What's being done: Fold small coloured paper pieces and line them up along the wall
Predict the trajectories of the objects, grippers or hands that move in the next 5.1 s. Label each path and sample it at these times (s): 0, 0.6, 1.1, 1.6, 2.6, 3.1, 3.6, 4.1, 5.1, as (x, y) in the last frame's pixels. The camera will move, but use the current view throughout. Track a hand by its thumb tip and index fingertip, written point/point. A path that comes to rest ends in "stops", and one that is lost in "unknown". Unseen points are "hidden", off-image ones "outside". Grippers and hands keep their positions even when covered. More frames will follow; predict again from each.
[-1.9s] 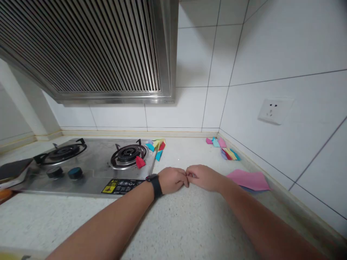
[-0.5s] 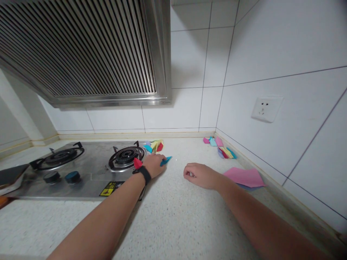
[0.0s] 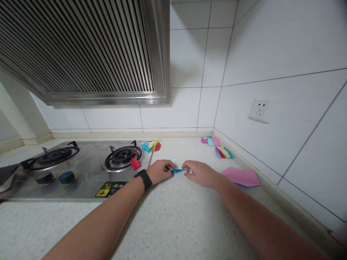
blue folded paper piece: (178, 170) (177, 168) (180, 168) (179, 167) stops
left hand: (171, 173)/(176, 170) (174, 173)/(177, 170) (174, 171)/(178, 169) (176, 170)/(179, 167) (177, 166)/(177, 170) (178, 167)/(177, 171) (179, 168)/(179, 168) stops
right hand: (187, 174)/(184, 170) (187, 169)/(186, 169) (183, 172)/(181, 167) (184, 169)/(182, 168) (182, 168)/(181, 168) stops

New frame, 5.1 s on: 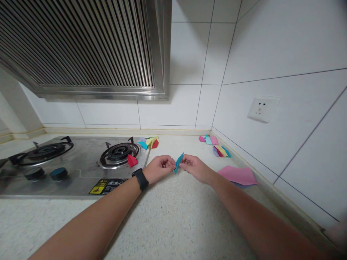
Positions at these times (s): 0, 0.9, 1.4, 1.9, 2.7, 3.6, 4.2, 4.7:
blue folded paper piece: (178, 162) (179, 164) (178, 164) (183, 156) (184, 157) (181, 160) (180, 162) (183, 159)
left hand: (177, 168)/(175, 167) (178, 170)/(176, 170) (178, 171)/(175, 171) (176, 164)/(176, 170) (175, 164)/(176, 173) (175, 168)/(174, 176) (174, 170)/(172, 178) (177, 169)/(175, 177)
right hand: (180, 165)/(179, 166) (180, 167)/(181, 168) (179, 168)/(181, 169) (183, 158)/(182, 160) (183, 160)/(181, 162) (181, 163)/(179, 164) (181, 163)/(180, 166) (183, 160)/(183, 163)

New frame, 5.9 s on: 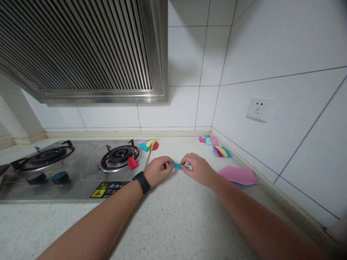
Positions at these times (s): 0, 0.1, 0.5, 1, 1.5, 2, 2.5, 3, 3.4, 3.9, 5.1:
blue folded paper piece: (177, 165) (177, 165) (178, 166) (178, 167) (177, 166) (179, 165) (182, 160) (182, 161) (182, 162) stops
left hand: (174, 166)/(174, 167) (173, 166)/(174, 166) (173, 166)/(173, 167) (174, 168)/(175, 168) (174, 167)/(173, 169) (175, 168)/(176, 168) (174, 170)/(177, 171) (173, 173)/(177, 172) (173, 173)/(178, 172) (172, 173)/(177, 173) (173, 163)/(175, 166)
right hand: (183, 166)/(183, 167) (183, 166)/(183, 167) (183, 167)/(183, 167) (184, 167)/(183, 167) (182, 168)/(182, 168) (182, 164)/(182, 165) (183, 158)/(183, 163) stops

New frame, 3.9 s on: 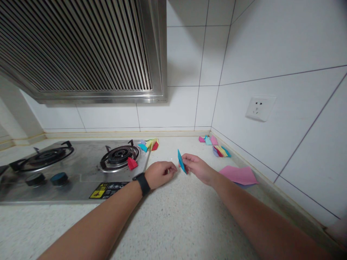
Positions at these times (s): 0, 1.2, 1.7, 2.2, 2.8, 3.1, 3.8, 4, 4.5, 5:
blue folded paper piece: (181, 162) (180, 163) (177, 167) (182, 157) (211, 153) stops
left hand: (172, 173)/(177, 173) (173, 164)/(175, 166) (172, 161)/(172, 163) (165, 154)/(165, 152) (172, 166)/(172, 170) (173, 168)/(172, 172) (173, 169)/(173, 173) (173, 169)/(172, 173) (173, 172)/(173, 175) (161, 162)/(158, 163)
right hand: (182, 160)/(182, 165) (182, 160)/(182, 164) (183, 167)/(182, 166) (191, 164)/(186, 161) (211, 161)/(213, 158) (210, 161)/(213, 158) (211, 161)/(214, 157) (208, 156)/(210, 153) (181, 181)/(176, 176) (185, 178)/(180, 174)

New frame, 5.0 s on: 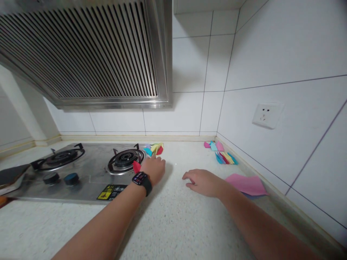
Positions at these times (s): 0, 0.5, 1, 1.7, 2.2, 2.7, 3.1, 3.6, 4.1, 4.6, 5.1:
red folded paper piece: (137, 167) (138, 169) (142, 167) (183, 177) (182, 172) (183, 173) (183, 175) (182, 175) (183, 176) (182, 170) (177, 170)
left hand: (165, 167)/(162, 168) (139, 163)/(131, 163) (139, 167)/(135, 168) (179, 178)/(176, 181) (182, 178)/(180, 181) (182, 177)/(183, 180) (182, 179)/(182, 182) (183, 180)/(181, 185) (183, 183)/(180, 188) (180, 173)/(180, 178) (178, 170)/(175, 163)
right hand: (189, 185)/(184, 180) (189, 183)/(185, 181) (189, 183)/(186, 181) (183, 172)/(182, 173) (183, 169)/(183, 171) (184, 168)/(184, 172) (183, 171)/(183, 173) (183, 170)/(184, 175) (183, 172)/(186, 176) (184, 170)/(182, 170) (181, 177)/(178, 169)

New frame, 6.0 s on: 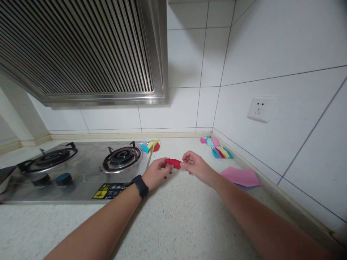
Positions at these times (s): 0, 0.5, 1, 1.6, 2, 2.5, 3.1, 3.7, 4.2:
red folded paper piece: (174, 163) (175, 165) (177, 166) (178, 166) (179, 167) (180, 169) stops
left hand: (174, 166)/(175, 166) (176, 166)/(176, 165) (176, 168)/(176, 166) (176, 167)/(176, 168) (176, 167)/(175, 169) (176, 169)/(174, 172) (176, 168)/(175, 170) (177, 170)/(175, 173) (178, 172)/(175, 174)
right hand: (181, 164)/(183, 161) (181, 166)/(182, 165) (181, 165)/(181, 165) (181, 165)/(180, 166) (182, 164)/(180, 166) (183, 167)/(182, 168) (181, 167)/(180, 167) (181, 168)/(181, 169) (182, 168)/(182, 170)

